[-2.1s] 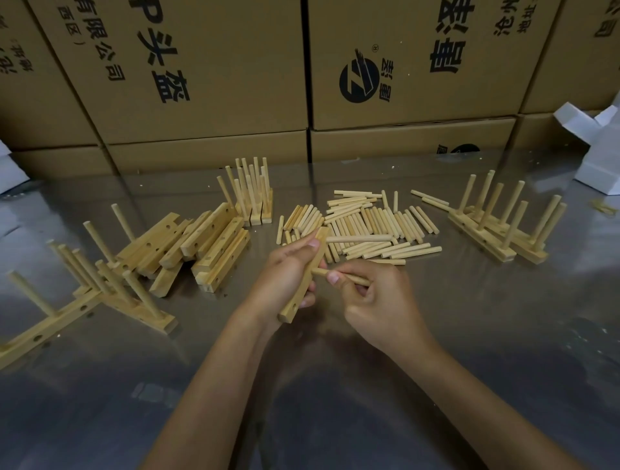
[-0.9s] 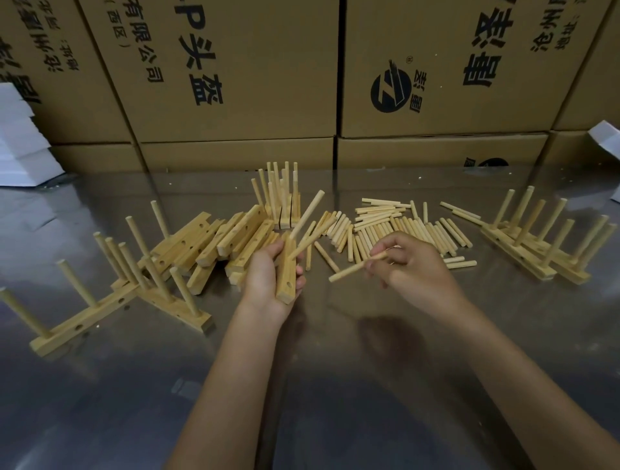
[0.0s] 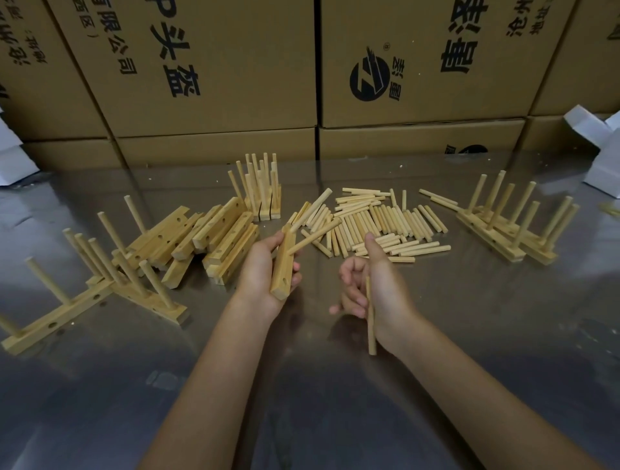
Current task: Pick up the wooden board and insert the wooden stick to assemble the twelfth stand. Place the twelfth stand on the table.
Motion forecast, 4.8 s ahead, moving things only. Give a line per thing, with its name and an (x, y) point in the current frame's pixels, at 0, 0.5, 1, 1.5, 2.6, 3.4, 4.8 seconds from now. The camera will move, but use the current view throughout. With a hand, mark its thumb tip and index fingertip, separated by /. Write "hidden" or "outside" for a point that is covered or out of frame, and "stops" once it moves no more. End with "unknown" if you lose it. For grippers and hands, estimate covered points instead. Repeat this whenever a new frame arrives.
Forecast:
wooden board with three holes: (283, 264) (281, 263) (284, 263) (297, 261) (275, 248) (280, 199) hidden
wooden board with three holes: (229, 239) (229, 239) (229, 239) (229, 239) (229, 239) (229, 239) (245, 175)
round wooden stick: (311, 210) (310, 210) (316, 212) (323, 209) (275, 196) hidden hidden
round wooden stick: (314, 236) (314, 235) (320, 241) (330, 243) (297, 219) hidden hidden
round wooden stick: (371, 315) (368, 270) (311, 280) (322, 282) (316, 243) hidden hidden
left hand: (287, 236)/(300, 238) (285, 236)/(296, 238) (283, 232)/(294, 231) (288, 230)/(295, 219) (264, 232)/(272, 225) (261, 228)/(268, 221) (250, 230)/(266, 236)
right hand: (368, 232)/(345, 282) (342, 257)/(356, 290) (309, 286)/(294, 276) (321, 280)/(317, 287) (285, 270)/(300, 282) (274, 199)/(287, 202) (240, 172)/(249, 167)

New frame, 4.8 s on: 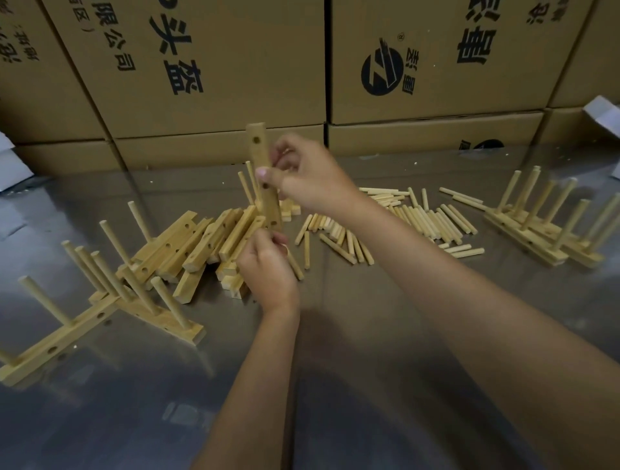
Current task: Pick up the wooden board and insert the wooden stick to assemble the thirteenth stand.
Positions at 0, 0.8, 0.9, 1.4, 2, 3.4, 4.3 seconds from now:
wooden board with three holes: (263, 176) (356, 268) (352, 269) (341, 286) (351, 296) (359, 298) (316, 273)
round wooden stick: hidden (411, 265) (410, 266) (403, 260) (411, 263) (418, 270) (358, 217)
left hand: (269, 237)/(288, 244) (363, 241)/(374, 237) (359, 242)/(369, 242) (357, 244)/(362, 238) (383, 253)/(391, 245) (387, 254)/(399, 240) (324, 240)/(339, 241)
right hand: (258, 174)/(267, 167) (411, 234)/(403, 236) (417, 259)/(407, 259) (407, 266)/(398, 258) (405, 267)/(400, 264) (406, 266)/(397, 277) (451, 270)/(448, 268)

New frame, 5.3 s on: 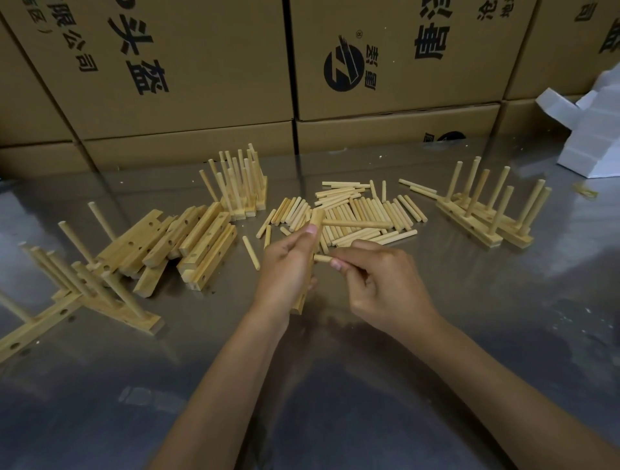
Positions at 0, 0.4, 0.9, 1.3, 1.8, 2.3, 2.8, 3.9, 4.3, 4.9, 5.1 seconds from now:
wooden board with three holes: (308, 262) (306, 264) (311, 267) (312, 273) (313, 272) (311, 274) (312, 271) (275, 261) (289, 269) (293, 268) (291, 264)
round wooden stick: (356, 224) (355, 220) (359, 232) (361, 240) (360, 238) (358, 241) (357, 236) (290, 201) (312, 214) (312, 208) (308, 203)
round wooden stick: (337, 261) (334, 257) (340, 266) (344, 272) (345, 272) (341, 275) (344, 271) (296, 226) (318, 248) (320, 245) (315, 238)
round wooden stick: hidden hidden hidden hidden hidden hidden hidden (306, 280) (315, 294) (326, 287) (325, 276)
left hand: (312, 226)/(322, 227) (313, 226)/(327, 246) (316, 231)/(328, 238) (320, 237)/(336, 244) (318, 240)/(325, 244) (317, 242)/(323, 242) (315, 237)/(321, 230) (265, 230)/(286, 245) (276, 234)/(298, 253) (281, 233)/(294, 235) (276, 234)/(293, 239)
right hand: (339, 264)/(324, 258) (337, 262)/(325, 255) (336, 268)/(330, 275) (338, 268)/(334, 288) (342, 270)/(333, 286) (341, 274)/(332, 286) (333, 265)/(327, 271) (318, 284)/(293, 279) (327, 302)/(318, 309) (310, 291)/(320, 312) (302, 280)/(308, 283)

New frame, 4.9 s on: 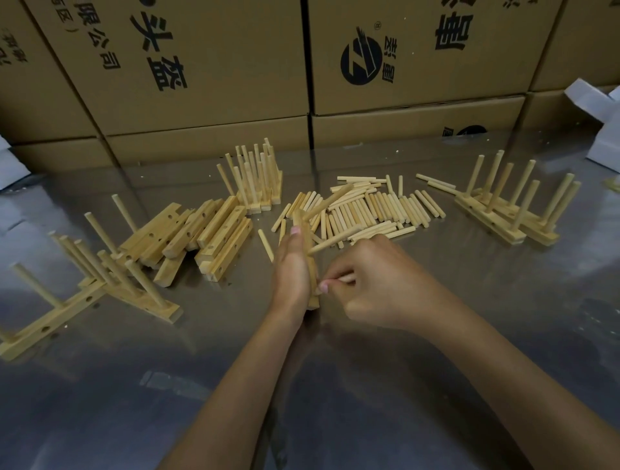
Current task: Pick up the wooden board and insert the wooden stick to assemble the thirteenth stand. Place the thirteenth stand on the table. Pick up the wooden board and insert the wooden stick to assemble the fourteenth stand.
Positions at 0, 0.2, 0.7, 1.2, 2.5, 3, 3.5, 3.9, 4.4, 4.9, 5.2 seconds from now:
wooden board with three holes: (307, 262) (305, 258) (299, 256) (296, 239) (284, 182) stops
wooden board with three holes: (218, 221) (218, 221) (218, 221) (218, 221) (218, 221) (211, 229) (233, 210) (300, 206) (288, 255) (301, 259) (311, 265)
round wooden stick: (327, 202) (323, 197) (307, 194) (287, 184) hidden hidden hidden hidden hidden hidden hidden
round wooden stick: (335, 239) (330, 232) (317, 228) (309, 202) hidden hidden hidden hidden hidden hidden hidden
round wooden stick: (341, 280) (340, 269) (331, 264) (332, 226) hidden hidden hidden hidden hidden hidden hidden
round wooden stick: hidden hidden hidden hidden hidden hidden hidden hidden hidden (373, 246) (356, 242)
left hand: (296, 226)/(309, 229) (291, 227)/(308, 233) (281, 230)/(301, 239) (275, 216)/(314, 227) (295, 227)/(313, 236) (278, 244)/(291, 242) (296, 238)/(307, 237) (290, 217)/(319, 226) (285, 222)/(307, 225) (309, 220)/(318, 223) (331, 227)/(335, 213)
right hand: (325, 284)/(335, 305) (318, 272)/(323, 276) (312, 266)/(316, 272) (307, 259)/(321, 275) (277, 188)/(273, 198) (219, 232)/(206, 229) (234, 224)/(229, 214) (316, 209)/(318, 204) (376, 226)/(365, 222) (377, 248)/(373, 246) (352, 244)/(342, 236)

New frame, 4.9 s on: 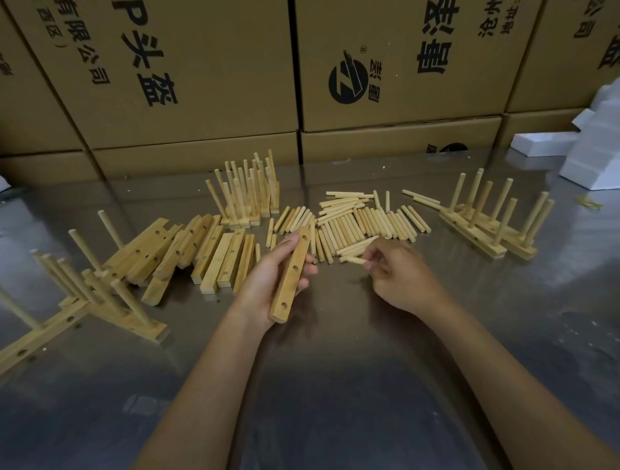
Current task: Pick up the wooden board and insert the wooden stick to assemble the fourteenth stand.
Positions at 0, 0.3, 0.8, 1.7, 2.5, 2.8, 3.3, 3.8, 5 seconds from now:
wooden board with three holes: (291, 275) (301, 281) (300, 290) (287, 280) (279, 274) (286, 279) (294, 290) (292, 280) (280, 277)
round wooden stick: (362, 262) (346, 258) (349, 265) (330, 236) (316, 226) (326, 234) (341, 248) (319, 222) (307, 222)
round wooden stick: hidden hidden hidden hidden (334, 264) (318, 273) (325, 283) (320, 252) (308, 254)
left hand: (299, 237)/(308, 239) (321, 243)/(325, 230) (325, 253)/(333, 241) (302, 243)/(309, 238) (288, 232)/(299, 242) (298, 235)/(306, 251) (306, 242)/(311, 256) (293, 238)/(317, 252) (279, 234)/(299, 249)
right hand: (366, 263)/(362, 261) (342, 260)/(331, 252) (341, 264)/(337, 264) (383, 239)/(368, 235) (334, 269)/(332, 268) (312, 276)/(297, 273) (315, 276)/(307, 292) (312, 269)/(313, 255) (297, 298)/(289, 303)

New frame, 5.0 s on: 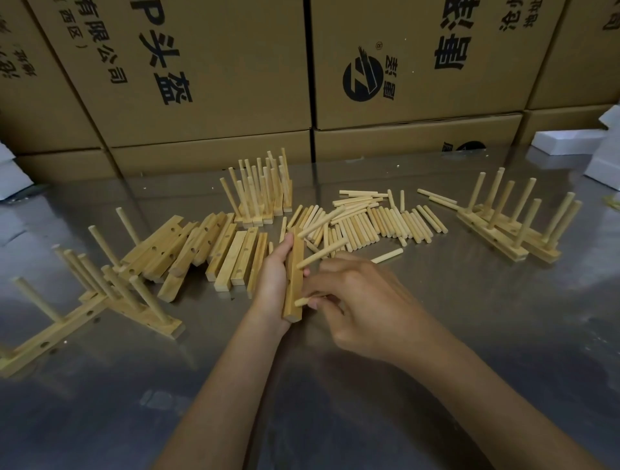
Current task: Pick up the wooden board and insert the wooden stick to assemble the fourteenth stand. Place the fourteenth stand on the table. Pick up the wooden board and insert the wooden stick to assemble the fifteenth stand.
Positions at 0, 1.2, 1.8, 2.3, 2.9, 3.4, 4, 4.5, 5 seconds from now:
wooden board with three holes: (294, 276) (318, 191) (293, 193) stops
wooden board with three holes: (258, 262) (258, 262) (258, 262) (258, 262) (258, 262) (258, 262) (265, 254) (296, 201) (297, 268)
round wooden stick: (322, 221) (322, 155) hidden hidden hidden hidden hidden hidden hidden
round wooden stick: (323, 253) (328, 161) hidden hidden hidden hidden hidden hidden hidden
round wooden stick: (318, 299) (336, 168) hidden hidden hidden hidden hidden hidden hidden
left hand: (293, 233)/(313, 248) (288, 234)/(308, 238) (292, 234)/(312, 236) (293, 234)/(314, 236) (289, 232)/(306, 241) (301, 231)/(310, 256) (336, 269)/(343, 294) (315, 246)/(333, 252) (305, 233)/(320, 237)
right hand: (313, 298)/(304, 302) (319, 196)/(331, 210) (288, 196)/(308, 201) (312, 212)/(308, 213) (297, 225)/(288, 215) (296, 242)/(281, 229) (274, 251)/(274, 243) (295, 193)/(293, 211) (354, 234)/(351, 238)

